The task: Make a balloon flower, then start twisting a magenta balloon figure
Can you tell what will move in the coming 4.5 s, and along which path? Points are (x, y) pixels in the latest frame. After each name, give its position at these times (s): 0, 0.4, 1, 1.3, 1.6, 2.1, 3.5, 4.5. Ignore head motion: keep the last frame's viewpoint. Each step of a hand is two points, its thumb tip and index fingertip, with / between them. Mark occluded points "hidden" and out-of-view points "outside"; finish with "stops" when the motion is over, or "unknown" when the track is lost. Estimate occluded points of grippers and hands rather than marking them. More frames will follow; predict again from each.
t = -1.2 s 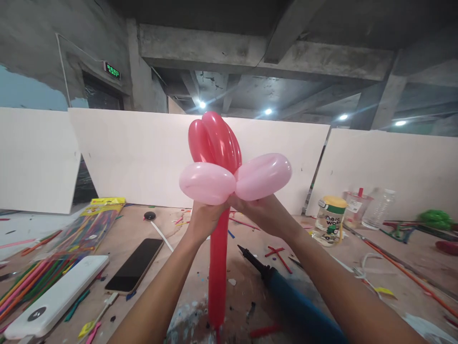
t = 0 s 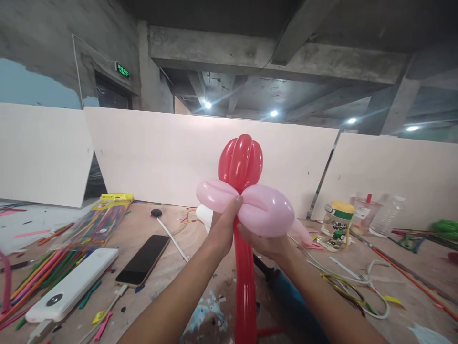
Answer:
red and pink balloon flower: (241, 194) (238, 194) (241, 194) (243, 192) (242, 188) (233, 190) (236, 204) (265, 234)
left hand: (240, 194)/(243, 192) (241, 196)/(241, 200) (246, 200)/(241, 198) (245, 205)/(243, 197) (248, 205)/(244, 192) (221, 195)/(227, 185) (228, 202)/(232, 190) (254, 224)/(254, 225)

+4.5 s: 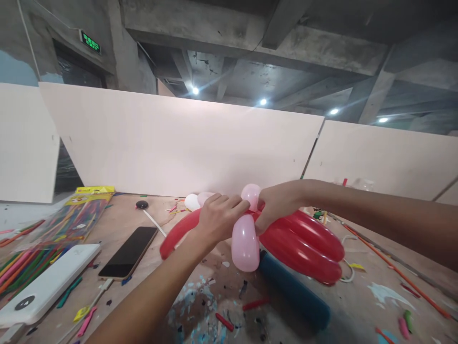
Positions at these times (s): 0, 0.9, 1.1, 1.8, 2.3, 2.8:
red and pink balloon flower: (252, 220) (256, 222) (247, 213) (232, 193) (224, 186) (230, 190)
left hand: (241, 211)/(242, 212) (243, 231)/(244, 208) (241, 218)/(239, 206) (225, 186)/(221, 183) (220, 166)/(211, 164) (250, 197)/(229, 144)
right hand: (252, 221)/(256, 209) (256, 214)/(243, 206) (254, 214)/(236, 208) (237, 175)/(228, 168) (236, 188)/(244, 172) unknown

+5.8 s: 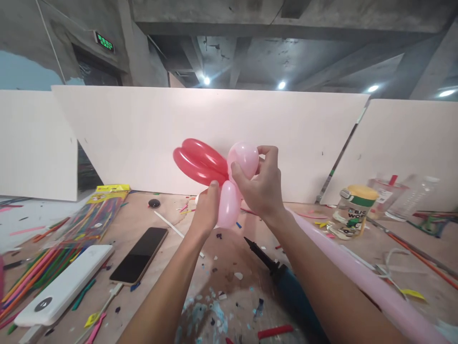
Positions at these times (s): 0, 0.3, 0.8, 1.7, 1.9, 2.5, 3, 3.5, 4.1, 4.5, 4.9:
red and pink balloon flower: (227, 180) (232, 185) (230, 165) (206, 161) (207, 166) (207, 165) (200, 162) (226, 154) (203, 111) (220, 128) (228, 118)
right hand: (235, 166)/(253, 158) (244, 173)/(258, 169) (255, 192)/(255, 173) (232, 212)/(230, 228) (243, 207)/(239, 239) (238, 224)/(228, 248) (223, 226)/(227, 223) (260, 186)/(256, 187) (228, 214)/(227, 219) (235, 219)/(239, 234) (238, 222)/(245, 238)

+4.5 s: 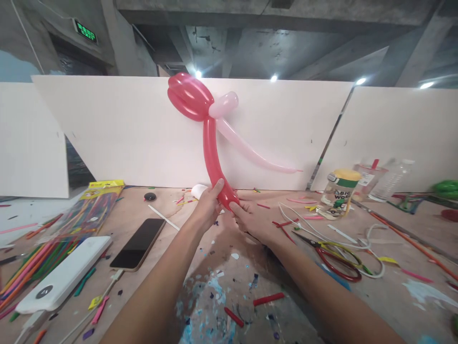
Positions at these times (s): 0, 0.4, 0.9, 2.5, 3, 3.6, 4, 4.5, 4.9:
red and pink balloon flower: (210, 115) (218, 104) (207, 111) (212, 104) (165, 136) (154, 154) (142, 159) (125, 157) (111, 146)
scissors with red and yellow handles: (329, 253) (329, 253) (329, 253) (329, 253) (329, 253) (329, 253) (329, 253) (327, 253) (320, 239)
left hand: (226, 180)/(231, 189) (234, 189)/(235, 198) (227, 183)/(231, 188) (233, 186)/(232, 195) (176, 161)/(185, 169) (161, 162)/(164, 165) (158, 169)/(154, 171) (141, 165)/(136, 170) (131, 159)/(128, 162)
right hand: (229, 202)/(233, 216) (231, 205)/(239, 219) (233, 206)/(243, 221) (233, 219)/(239, 232) (231, 243)/(240, 255) (255, 252)/(265, 264) (257, 250)/(269, 265) (342, 259)/(339, 257) (329, 243)/(321, 246)

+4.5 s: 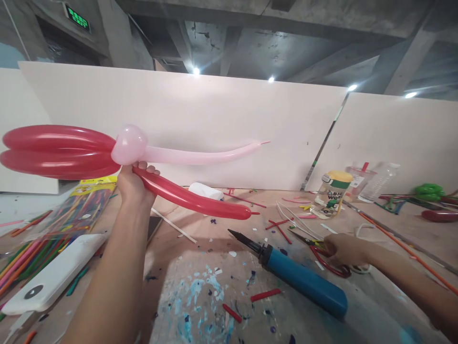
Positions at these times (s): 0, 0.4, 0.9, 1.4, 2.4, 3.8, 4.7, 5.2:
red and pink balloon flower: (123, 153) (110, 141) (116, 123) (103, 115) (101, 117) (85, 112) (102, 123) (150, 140)
scissors with red and yellow handles: (321, 249) (315, 237) (258, 239) (249, 239) (247, 240) (246, 240) (245, 239) (255, 235)
left hand: (139, 161)/(135, 166) (130, 154)/(127, 157) (134, 144)/(132, 148) (123, 139)/(127, 144) (119, 139)/(121, 144) (107, 139)/(102, 140) (120, 141)/(107, 155) (163, 155)/(155, 162)
right hand: (334, 255)/(332, 253) (322, 241)/(315, 243) (266, 245)/(270, 236) (257, 242)/(265, 239) (243, 241)/(263, 245) (251, 243)/(260, 241) (251, 242)/(260, 245) (254, 242)/(262, 235)

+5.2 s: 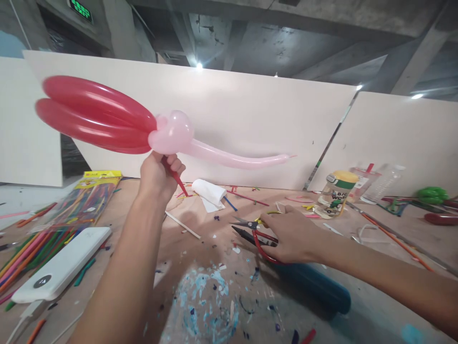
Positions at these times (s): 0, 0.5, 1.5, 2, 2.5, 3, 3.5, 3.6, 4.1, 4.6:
red and pink balloon flower: (159, 134) (206, 157) (229, 172) (249, 165) (245, 166) (241, 165) (233, 160) (233, 159) (229, 158) (235, 162)
scissors with red and yellow handles: (260, 232) (270, 231) (303, 228) (303, 228) (303, 228) (303, 228) (303, 228) (303, 228) (303, 228) hidden
left hand: (171, 150)/(163, 157) (216, 168)/(216, 170) (234, 179)/(237, 182) (244, 180)/(249, 189) (244, 190)/(255, 182) (249, 187)/(250, 181) (247, 181)/(242, 175) (246, 184)/(244, 178) (235, 169)/(232, 168) (246, 174)/(246, 168)

